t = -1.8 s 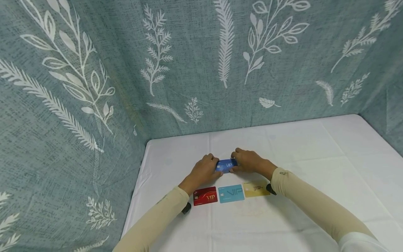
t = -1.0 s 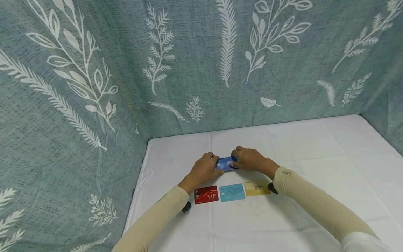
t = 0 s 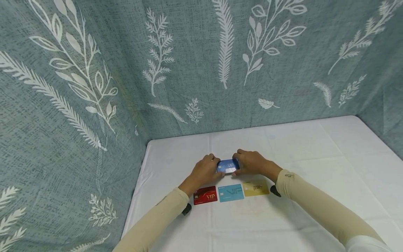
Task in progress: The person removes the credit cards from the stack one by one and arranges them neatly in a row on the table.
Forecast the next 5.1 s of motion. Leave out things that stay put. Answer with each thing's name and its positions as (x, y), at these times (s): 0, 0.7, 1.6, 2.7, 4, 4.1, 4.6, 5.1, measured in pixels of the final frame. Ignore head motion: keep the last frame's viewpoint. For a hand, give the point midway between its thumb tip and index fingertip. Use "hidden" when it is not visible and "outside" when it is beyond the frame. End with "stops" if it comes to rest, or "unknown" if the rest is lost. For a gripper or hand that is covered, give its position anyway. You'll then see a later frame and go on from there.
dark blue VIP card: (228, 166) (229, 167) (230, 168) (233, 168) (237, 171) stops
left hand: (214, 166) (214, 167) (215, 168) (218, 169) (221, 172) stops
right hand: (224, 166) (225, 167) (226, 168) (229, 168) (234, 170) stops

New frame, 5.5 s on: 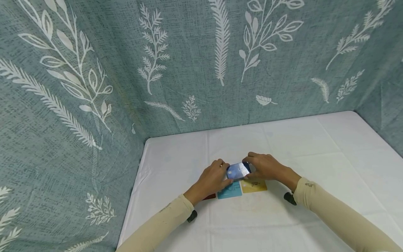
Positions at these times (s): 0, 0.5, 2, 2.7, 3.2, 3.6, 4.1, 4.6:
dark blue VIP card: (239, 170) (240, 171) (247, 173) (250, 174) (251, 175) (253, 176) (255, 176) (258, 176)
left hand: (222, 172) (224, 172) (230, 173) (233, 174) (234, 176) (236, 176) (238, 176) (240, 177)
right hand: (235, 170) (237, 170) (243, 172) (245, 173) (247, 174) (249, 174) (252, 175) (254, 176)

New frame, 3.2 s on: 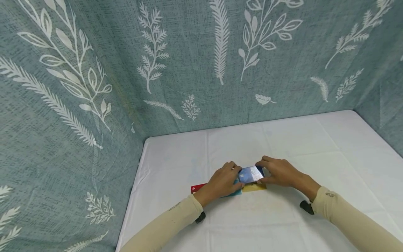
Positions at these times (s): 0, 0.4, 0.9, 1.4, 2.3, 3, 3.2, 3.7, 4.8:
dark blue VIP card: (251, 174) (253, 175) (255, 175) (258, 175) (260, 175) (262, 176) (262, 177) (263, 177) (269, 179)
left hand: (234, 175) (236, 175) (238, 175) (239, 176) (241, 176) (243, 176) (243, 177) (244, 177) (249, 178)
right hand: (247, 173) (249, 173) (252, 174) (254, 174) (256, 175) (257, 175) (258, 176) (259, 176) (264, 177)

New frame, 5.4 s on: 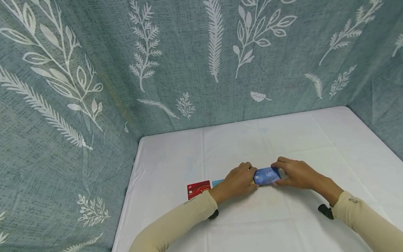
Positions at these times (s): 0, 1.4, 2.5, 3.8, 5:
dark blue VIP card: (267, 176) (275, 174) stops
left hand: (248, 176) (254, 175) stops
right hand: (262, 175) (270, 173) stops

